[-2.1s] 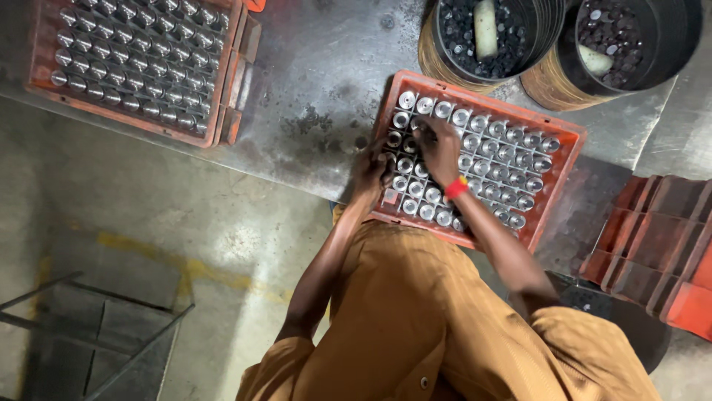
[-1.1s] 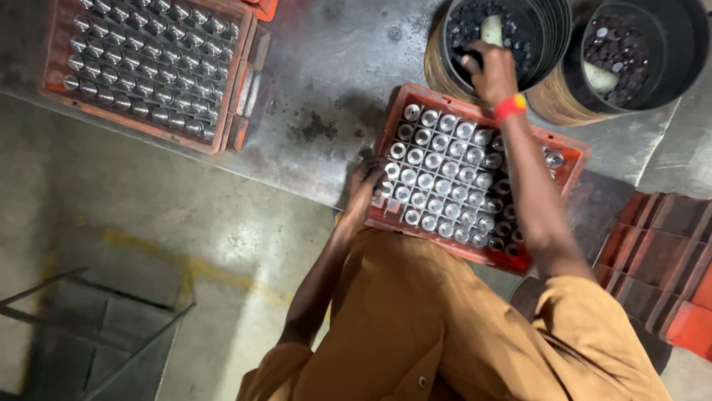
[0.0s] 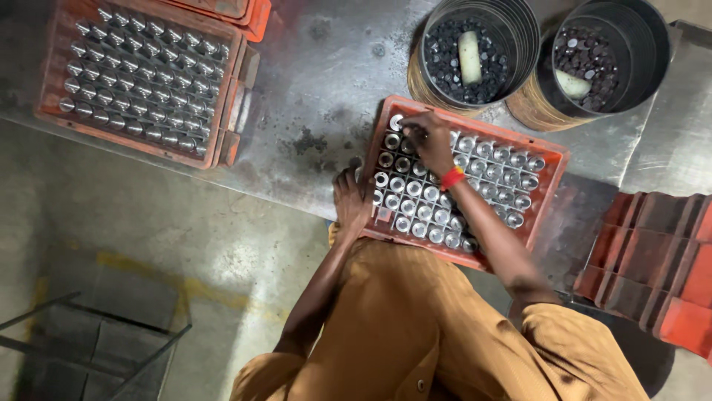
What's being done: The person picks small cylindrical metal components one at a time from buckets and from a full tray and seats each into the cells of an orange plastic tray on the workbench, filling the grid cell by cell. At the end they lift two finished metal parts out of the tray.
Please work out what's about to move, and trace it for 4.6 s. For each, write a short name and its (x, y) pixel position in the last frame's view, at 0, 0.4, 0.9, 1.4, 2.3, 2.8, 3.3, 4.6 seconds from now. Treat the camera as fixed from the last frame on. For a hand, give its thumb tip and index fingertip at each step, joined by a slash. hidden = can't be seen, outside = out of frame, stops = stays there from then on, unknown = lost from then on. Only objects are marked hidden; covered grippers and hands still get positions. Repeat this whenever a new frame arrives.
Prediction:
cream plastic cylinder tool: (469, 58) (469, 58) (469, 58) (467, 48) (503, 178) (528, 243) (528, 267) (534, 221)
left hand: (373, 182)/(355, 166) (371, 182)/(355, 166) (369, 180)/(355, 163) (370, 181)/(354, 167) (375, 155)/(356, 145) (373, 154)/(358, 159) stops
right hand: (407, 130)/(407, 118) (394, 126)/(390, 120) (390, 127)/(388, 116) (452, 51)/(485, 11) (525, 182)/(525, 159) (522, 242)/(560, 237) (514, 265)/(535, 266) (531, 216)/(556, 207)

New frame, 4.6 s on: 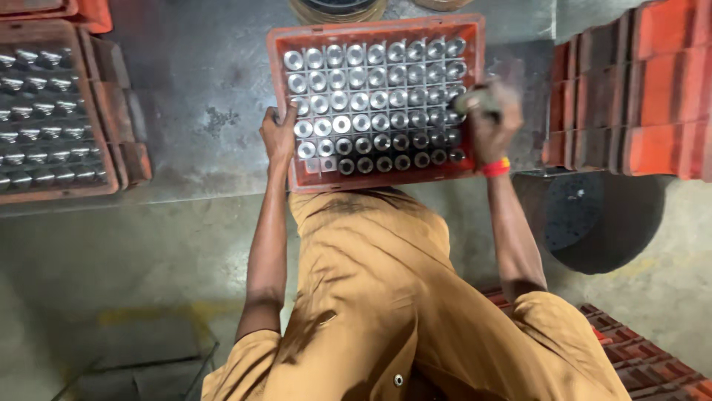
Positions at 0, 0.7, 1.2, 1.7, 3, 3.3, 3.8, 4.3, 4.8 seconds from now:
cream plastic cylinder tool: (476, 102) (493, 58) (480, 54) (482, 31) (446, 60) (430, 82) (421, 115) (415, 144) (425, 161)
right hand: (472, 98)/(493, 78) (483, 61)/(511, 38) (473, 48)/(495, 21) (474, 22)/outside (437, 64)/(456, 36) (423, 87)/(435, 69) (419, 117)/(428, 100) (410, 152)/(414, 139) (419, 169)/(422, 156)

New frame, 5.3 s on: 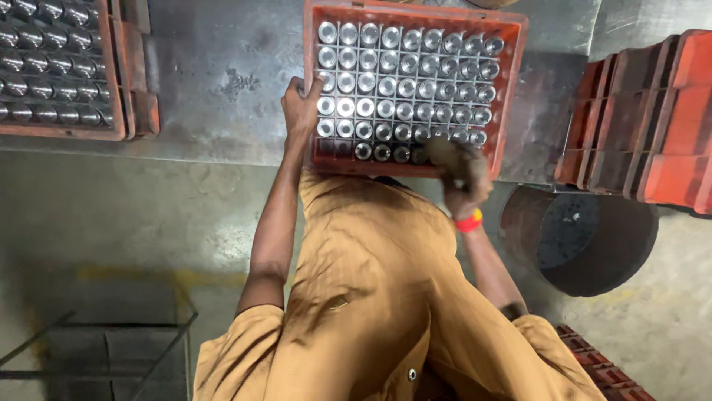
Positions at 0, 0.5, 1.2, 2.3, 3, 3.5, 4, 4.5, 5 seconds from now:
cream plastic cylinder tool: (448, 156) (416, 125) (402, 127) (435, 67) (431, 56) (443, 18) (397, 1) (368, 33) (362, 66)
left hand: (321, 78)/(310, 88) (324, 77)/(312, 88) (326, 76)/(315, 90) (326, 75)/(316, 89) (328, 77)/(316, 89) (328, 77)/(317, 89) (332, 76)/(321, 87) stops
right hand: (437, 165)/(451, 156) (411, 129)/(416, 111) (401, 137)/(396, 126) (423, 73)/(439, 50) (426, 51)/(441, 26) (436, 20)/outside (386, 11)/outside (357, 46)/(358, 18) (354, 70)/(355, 44)

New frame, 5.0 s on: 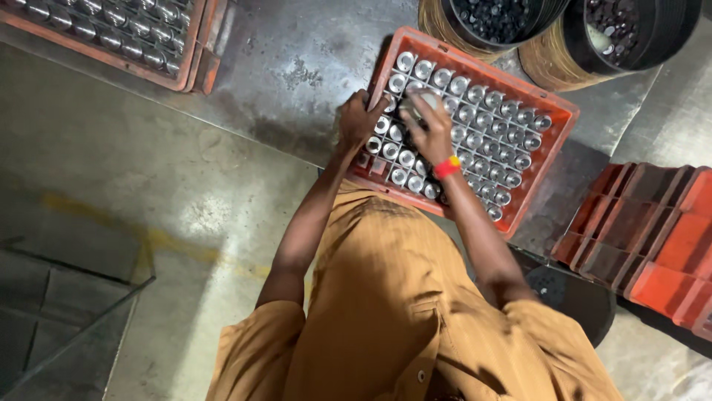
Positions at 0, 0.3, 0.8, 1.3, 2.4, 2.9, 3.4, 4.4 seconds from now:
cream plastic cylinder tool: (422, 105) (439, 117) (439, 134) (437, 101) (415, 172) (447, 168) (406, 182) (411, 118)
left hand: (389, 99)/(370, 103) (389, 98)/(372, 101) (377, 87)/(369, 95) (372, 86)/(369, 94) (371, 85)/(366, 92) (369, 87)/(368, 97) (366, 91)/(366, 101) (356, 132)/(353, 124)
right hand: (413, 105)/(423, 83) (436, 115)/(449, 95) (426, 138)/(436, 129) (427, 102)/(445, 81) (403, 183)/(411, 170) (437, 177)/(452, 167) (404, 188)/(402, 178) (392, 123)/(396, 103)

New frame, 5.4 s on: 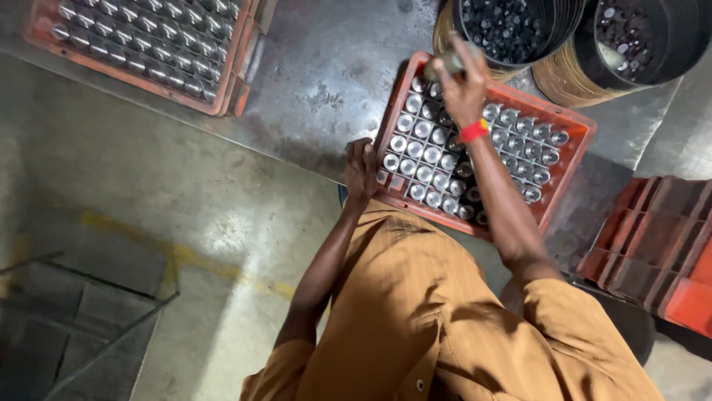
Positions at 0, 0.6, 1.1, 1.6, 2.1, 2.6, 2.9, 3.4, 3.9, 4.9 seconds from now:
cream plastic cylinder tool: (449, 63) (462, 75) (456, 161) (535, 118) (475, 43) (485, 46) stops
left hand: (368, 147)/(371, 141) (365, 147)/(369, 142) (362, 146)/(365, 142) (392, 125)/(378, 101) (396, 122)/(380, 99) (416, 127)/(412, 111) (410, 120)/(405, 105) (417, 92)/(410, 62) (422, 91)/(413, 63) (398, 111)/(421, 76)
right hand: (433, 62)/(448, 38) (456, 77)/(475, 53) (444, 160)/(456, 140) (544, 109)/(592, 113) (493, 31)/(493, 18) (501, 154)/(506, 144) (443, 159)/(449, 141) (427, 95)/(434, 77) (429, 92)/(438, 75) (431, 107)/(443, 93)

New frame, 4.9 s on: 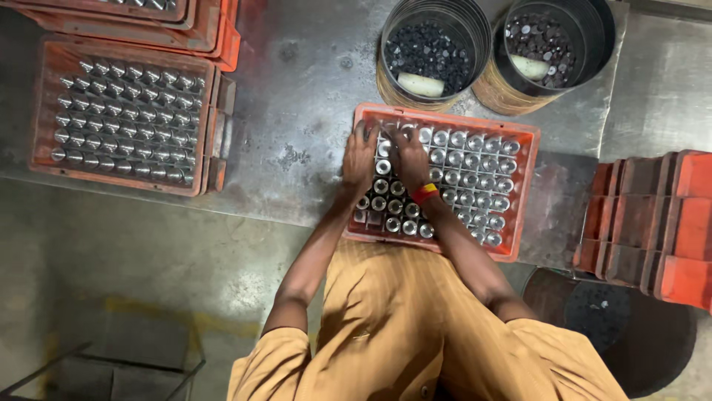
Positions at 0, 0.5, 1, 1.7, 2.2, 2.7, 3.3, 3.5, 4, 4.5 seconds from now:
left hand: (363, 155)/(375, 120) (371, 159)/(365, 141) (364, 166)/(351, 171) (366, 161)/(364, 138) (378, 151)/(367, 134) (377, 153)/(368, 136) (374, 159)/(368, 136) stops
right hand: (390, 145)/(398, 130) (395, 161)/(397, 147) (395, 161)/(398, 146) (388, 155)/(388, 144) (383, 154)/(385, 144) (385, 155)/(385, 143) (389, 159)/(388, 146) (388, 159)/(387, 147) (386, 156)/(388, 145) (388, 152)/(389, 141)

